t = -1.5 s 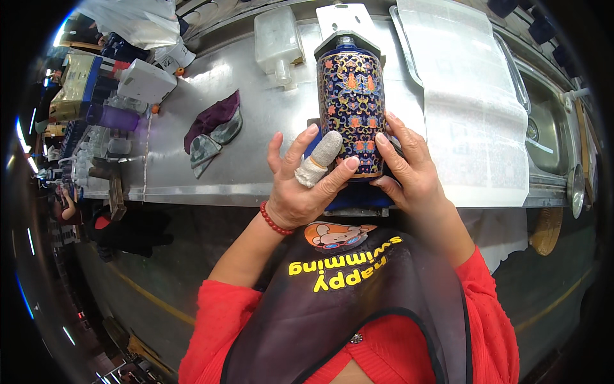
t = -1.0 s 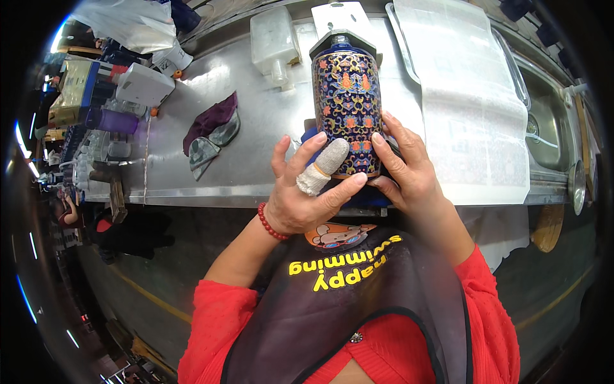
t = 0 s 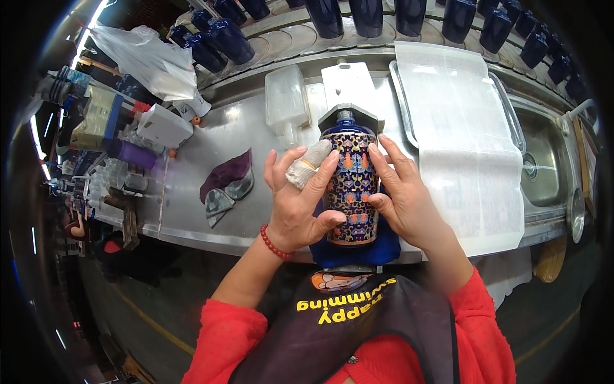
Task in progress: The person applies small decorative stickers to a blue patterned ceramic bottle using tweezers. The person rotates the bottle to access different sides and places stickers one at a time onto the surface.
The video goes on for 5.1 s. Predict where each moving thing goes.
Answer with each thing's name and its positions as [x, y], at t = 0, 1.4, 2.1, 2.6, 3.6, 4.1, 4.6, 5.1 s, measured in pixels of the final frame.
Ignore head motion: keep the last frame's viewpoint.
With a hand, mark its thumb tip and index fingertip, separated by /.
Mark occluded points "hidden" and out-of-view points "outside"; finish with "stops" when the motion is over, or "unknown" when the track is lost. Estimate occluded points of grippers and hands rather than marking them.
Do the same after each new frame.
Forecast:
left hand: [350, 219]/[334, 159] [355, 197]/[340, 139] [357, 195]/[341, 138] [344, 154]/[339, 136] [338, 137]/[333, 129] [341, 135]/[335, 130] [333, 147]/[335, 125] [349, 171]/[343, 135]
right hand: [365, 200]/[371, 148] [361, 182]/[361, 138] [365, 171]/[363, 137] [371, 161]/[374, 127] [386, 183]/[383, 151] [388, 185]/[384, 152] [366, 185]/[366, 142] [362, 181]/[362, 138]

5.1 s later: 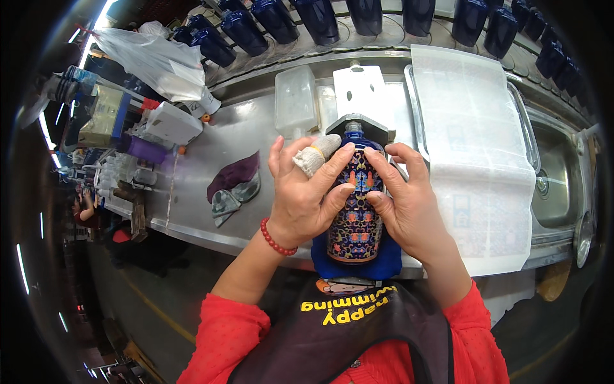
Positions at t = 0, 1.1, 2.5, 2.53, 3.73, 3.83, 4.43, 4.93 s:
black squeegee with pale edge: hidden hidden [418, 170] [419, 171] [408, 198] [409, 183] hidden hidden
left hand: [354, 187]/[350, 148] [365, 194]/[357, 150] [369, 218]/[358, 140] [370, 218]/[361, 140] [357, 252]/[344, 190] [360, 252]/[347, 187] [374, 257]/[360, 191] [369, 289]/[361, 230]
right hand: [368, 196]/[369, 153] [368, 194]/[371, 154] [408, 165]/[411, 155] [411, 166]/[413, 156] [407, 190]/[406, 175] [405, 192]/[404, 171] [388, 208]/[373, 175] [396, 214]/[374, 184]

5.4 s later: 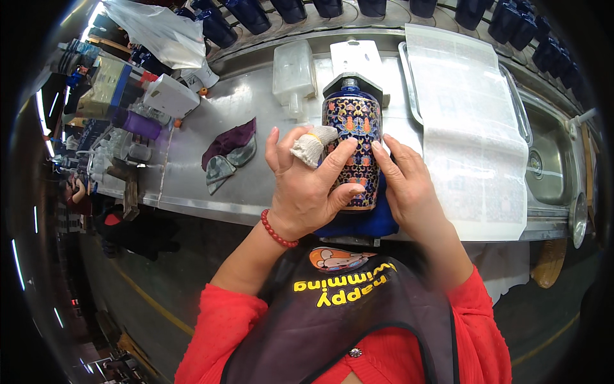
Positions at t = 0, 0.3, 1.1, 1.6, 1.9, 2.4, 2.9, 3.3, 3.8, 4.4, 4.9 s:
black squeegee with pale edge: hidden hidden hidden hidden hidden [365, 160] [393, 197] [396, 168] hidden hidden hidden
left hand: [367, 192]/[350, 143] [366, 192]/[351, 142] [369, 199]/[350, 143] [370, 200]/[350, 142] [367, 201]/[347, 143] [351, 225]/[332, 165] [352, 232]/[343, 180] [361, 220]/[350, 170] [359, 217]/[350, 166] [357, 222]/[350, 170] [353, 227]/[350, 181]

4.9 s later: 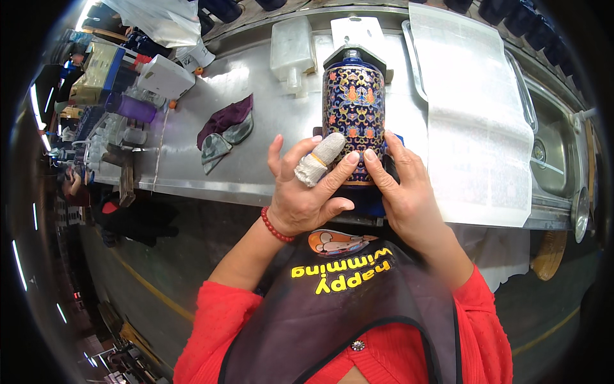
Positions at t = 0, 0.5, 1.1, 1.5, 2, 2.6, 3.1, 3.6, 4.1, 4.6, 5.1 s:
black squeegee with pale edge: hidden hidden hidden [402, 172] [399, 195] [399, 180] [377, 183] [404, 158] [382, 159] [375, 179] [383, 193]
left hand: [356, 205]/[352, 157] [351, 214]/[349, 173] [352, 221]/[357, 187] [347, 216]/[343, 170] [351, 218]/[351, 181] [356, 217]/[354, 183] [361, 228]/[370, 205] [362, 204]/[364, 166] [346, 221]/[346, 194] [350, 183]/[328, 134] [356, 189]/[323, 123]
right hand: [389, 186]/[366, 152] [393, 192]/[369, 162] [397, 189]/[376, 157] [393, 183]/[394, 154] [393, 204]/[397, 189] [395, 186]/[398, 173] [387, 186]/[379, 170] [399, 166]/[402, 152] [388, 176]/[385, 161] [379, 205]/[373, 195] [390, 209]/[378, 198]

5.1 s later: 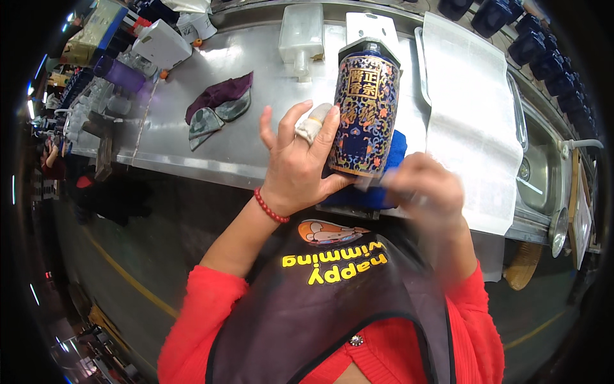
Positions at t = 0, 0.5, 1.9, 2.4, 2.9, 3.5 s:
black squeegee with pale edge: [386, 186] [367, 193] [433, 190] [441, 144] [373, 143] [374, 89]
left hand: [354, 181]/[332, 109] [346, 164]/[330, 104] unknown
right hand: [389, 204]/[382, 191] [382, 202]/[373, 189] [430, 186]/[432, 178] [435, 146]/[437, 137] [392, 164]/[384, 149] [388, 105]/[380, 87]

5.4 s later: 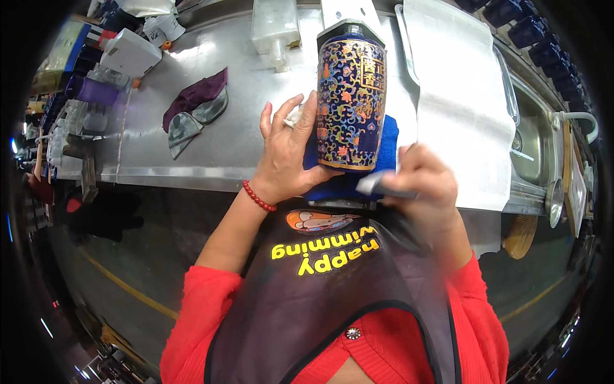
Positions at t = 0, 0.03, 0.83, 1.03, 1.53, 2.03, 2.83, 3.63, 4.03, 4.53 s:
black squeegee with pale edge: [384, 185] [394, 171] [392, 158] [368, 191] [405, 160] [392, 162] [391, 163] [389, 201] [368, 201] [387, 195]
left hand: [342, 172]/[312, 91] [343, 172]/[312, 91] [341, 163]/[316, 91] [340, 163]/[318, 90] [343, 172]/[318, 97] [341, 167]/[321, 98] [344, 168]/[321, 96] [342, 165]/[321, 96] [326, 168]/[326, 139] [346, 176]/[337, 154]
right hand: [382, 198]/[384, 182] [381, 193]/[382, 177] [385, 167]/[388, 151] [380, 191]/[372, 182] [392, 171]/[399, 152] [382, 177]/[357, 159] [381, 179]/[353, 162] [392, 195]/[392, 156] [379, 189]/[375, 158] [400, 186]/[400, 155]

